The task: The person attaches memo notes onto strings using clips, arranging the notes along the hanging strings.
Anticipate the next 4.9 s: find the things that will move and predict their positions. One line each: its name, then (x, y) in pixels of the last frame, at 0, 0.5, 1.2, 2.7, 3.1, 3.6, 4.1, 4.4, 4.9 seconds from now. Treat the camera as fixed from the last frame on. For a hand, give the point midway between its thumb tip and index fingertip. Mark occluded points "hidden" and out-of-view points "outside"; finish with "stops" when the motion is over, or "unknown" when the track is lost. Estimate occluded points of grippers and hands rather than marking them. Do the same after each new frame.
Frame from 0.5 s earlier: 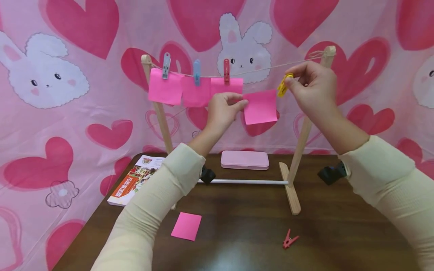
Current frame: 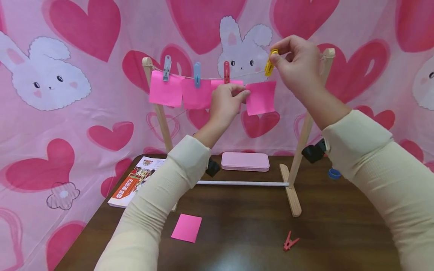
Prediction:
yellow clothespin: (271, 63) (263, 63) (260, 69) (258, 72) stops
pink memo note: (186, 228) (186, 228) (186, 228) (186, 228) (186, 228) (186, 228) (191, 226) (197, 228) (218, 211)
left hand: (249, 88) (247, 85) (246, 82) (242, 108) (223, 172) (187, 228) (190, 227) (193, 224) (213, 204)
right hand: (272, 48) (262, 49) (259, 54) (263, 67) (275, 148) (298, 236) (299, 248) (299, 246) (292, 230)

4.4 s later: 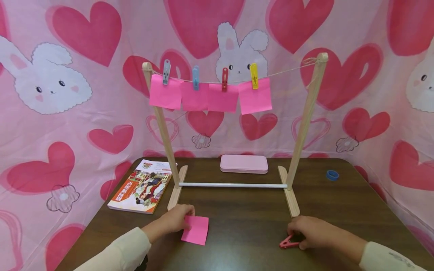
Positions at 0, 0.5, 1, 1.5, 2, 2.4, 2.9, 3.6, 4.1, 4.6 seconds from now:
pink memo note: (195, 230) (216, 212) (237, 176) (260, 140) (278, 108) (282, 95) (285, 91) stops
red clothespin: (289, 242) (286, 234) (285, 190) (296, 142) (303, 80) (294, 62) (288, 61) (288, 65) (287, 67) hidden
left hand: (192, 225) (212, 205) (233, 168) (256, 139) (268, 109) (275, 98) (278, 95) stops
right hand: (297, 247) (289, 230) (287, 183) (300, 134) (308, 68) (296, 46) (289, 43) (287, 50) (284, 52) unknown

